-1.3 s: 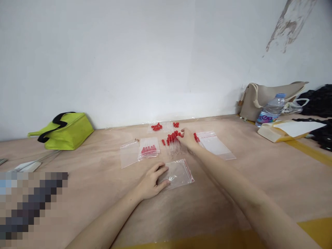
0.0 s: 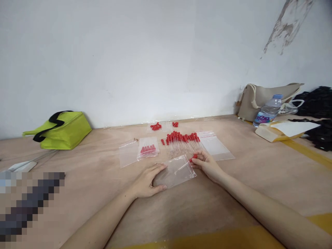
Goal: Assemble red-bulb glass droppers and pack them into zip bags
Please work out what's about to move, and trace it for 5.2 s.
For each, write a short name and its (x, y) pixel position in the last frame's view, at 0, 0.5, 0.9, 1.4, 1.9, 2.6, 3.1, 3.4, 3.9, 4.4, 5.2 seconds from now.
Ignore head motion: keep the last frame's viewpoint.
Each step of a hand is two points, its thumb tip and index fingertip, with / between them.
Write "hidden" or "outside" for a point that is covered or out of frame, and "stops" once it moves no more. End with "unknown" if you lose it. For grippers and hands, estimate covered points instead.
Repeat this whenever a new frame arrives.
red-bulb glass dropper: (188, 163) (178, 171) (178, 175) (178, 175) (178, 175) (178, 175) (178, 175) hidden hidden hidden hidden
red-bulb glass dropper: hidden hidden hidden hidden (187, 140) (197, 153) (181, 170) (179, 174) (177, 176) hidden hidden
right hand: (193, 159)/(195, 154) (187, 168)/(181, 162) (187, 146)/(188, 146) (176, 141)/(179, 142) (187, 143)/(189, 145) (195, 151)/(200, 146) (190, 163)/(187, 159) (188, 172)/(186, 169) (188, 172)/(185, 170) (185, 143)/(184, 142) (192, 140)/(195, 130)

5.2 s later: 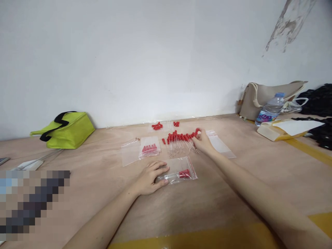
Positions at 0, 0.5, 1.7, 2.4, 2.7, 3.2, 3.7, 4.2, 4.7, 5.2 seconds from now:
red-bulb glass dropper: (194, 138) (193, 157) (179, 168) (178, 169) (178, 169) (178, 169) (178, 169) hidden hidden hidden
red-bulb glass dropper: hidden hidden hidden hidden (198, 139) (199, 138) (193, 153) (181, 164) (178, 166) (177, 166)
right hand: (193, 139)/(196, 129) (195, 154)/(197, 150) (190, 161)/(189, 161) (201, 142)/(200, 141) (197, 139)/(198, 139) (197, 137)/(199, 134) (194, 150)/(197, 146) (187, 160)/(190, 158) (186, 161)/(185, 163) (201, 142)/(203, 139)

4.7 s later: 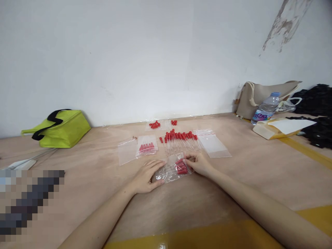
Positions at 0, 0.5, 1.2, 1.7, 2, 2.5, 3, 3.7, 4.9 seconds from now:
clear zip bag: (173, 169) (174, 168) (175, 168) (174, 168) (173, 168) (173, 168) (174, 169) (168, 160) (149, 146)
red-bulb glass dropper: hidden hidden (199, 141) (191, 151) (182, 156) (175, 161) (173, 163) hidden hidden
left hand: (164, 181)/(167, 163) (164, 182)/(168, 167) (164, 182)/(168, 166) (164, 182)/(168, 165) (164, 181)/(168, 163) (164, 182)/(168, 163) (164, 182)/(168, 163) (161, 163)/(155, 151) (140, 140)/(136, 136)
right hand: (183, 160)/(182, 162) (198, 141)/(201, 138) (198, 140)/(200, 132) (192, 149)/(195, 145) (186, 156)/(186, 154) (179, 156)/(180, 158) (180, 160)/(183, 161) (181, 157)/(176, 155) (179, 164)/(180, 163)

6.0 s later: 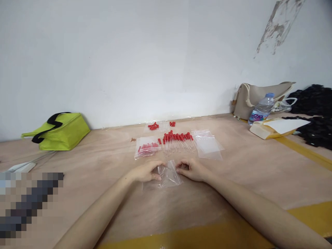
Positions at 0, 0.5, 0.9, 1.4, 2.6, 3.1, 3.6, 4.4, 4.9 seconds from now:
clear zip bag: (163, 176) (167, 174) (167, 174) (168, 172) (170, 172) stops
red-bulb glass dropper: hidden hidden hidden hidden (187, 141) (194, 150) (182, 161) (176, 168) (174, 173)
right hand: (177, 171)/(176, 170) (181, 169)/(179, 170) (185, 192)/(172, 178) (184, 174)/(181, 173) (184, 141)/(186, 133) (191, 148)/(197, 139) (187, 155)/(187, 154) (184, 166)/(186, 164) (185, 167)/(185, 171)

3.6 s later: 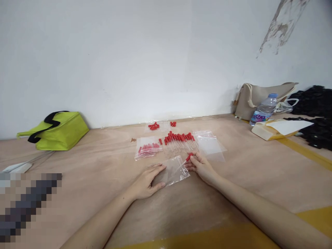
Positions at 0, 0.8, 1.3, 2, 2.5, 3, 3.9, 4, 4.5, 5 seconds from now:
red-bulb glass dropper: (184, 163) (178, 169) (176, 175) (174, 178) (174, 178) (174, 178) (174, 178) (174, 178) hidden hidden
red-bulb glass dropper: hidden hidden hidden hidden hidden (192, 143) (178, 171) (175, 173) (174, 175) (174, 175)
left hand: (164, 184)/(167, 166) (164, 184)/(169, 168) (163, 185)/(169, 173) (163, 186)/(169, 172) (163, 186)/(169, 173) (163, 186)/(169, 173) (163, 186)/(168, 169) (163, 185)/(167, 169) (163, 185)/(160, 180) (163, 186)/(163, 178)
right hand: (189, 157)/(189, 155) (187, 167)/(188, 166) (187, 168)/(187, 172) (184, 159)/(185, 156) (171, 139)/(174, 135) (187, 144)/(192, 131) (184, 170)/(186, 168) (183, 172)/(184, 170) (188, 158)/(185, 158) (183, 141)/(183, 137)

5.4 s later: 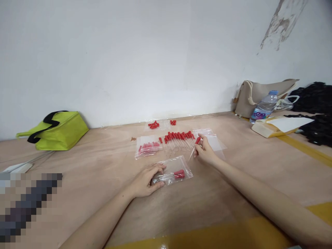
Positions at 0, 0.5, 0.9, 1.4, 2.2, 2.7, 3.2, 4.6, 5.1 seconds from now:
red-bulb glass dropper: (195, 147) (182, 162) (174, 168) (173, 169) (173, 169) (173, 169) hidden hidden hidden
red-bulb glass dropper: hidden hidden hidden hidden (192, 139) (193, 153) (175, 165) (171, 166) (171, 166)
red-bulb glass dropper: hidden hidden hidden hidden hidden hidden hidden (184, 140) (195, 149)
left hand: (163, 184)/(165, 175) (163, 183)/(166, 167) (163, 183)/(167, 166) (163, 184)/(169, 170) (163, 185)/(169, 171) (163, 184)/(169, 171) (164, 183)/(168, 166) (163, 184)/(169, 171) (164, 184)/(169, 169)
right hand: (194, 144)/(197, 134) (188, 162)/(186, 159) (182, 166)/(183, 166) (186, 164)/(183, 165) (190, 139)/(190, 129) (193, 150)/(196, 147) (181, 163)/(182, 162) (182, 139)/(182, 136) (193, 147)/(199, 142)

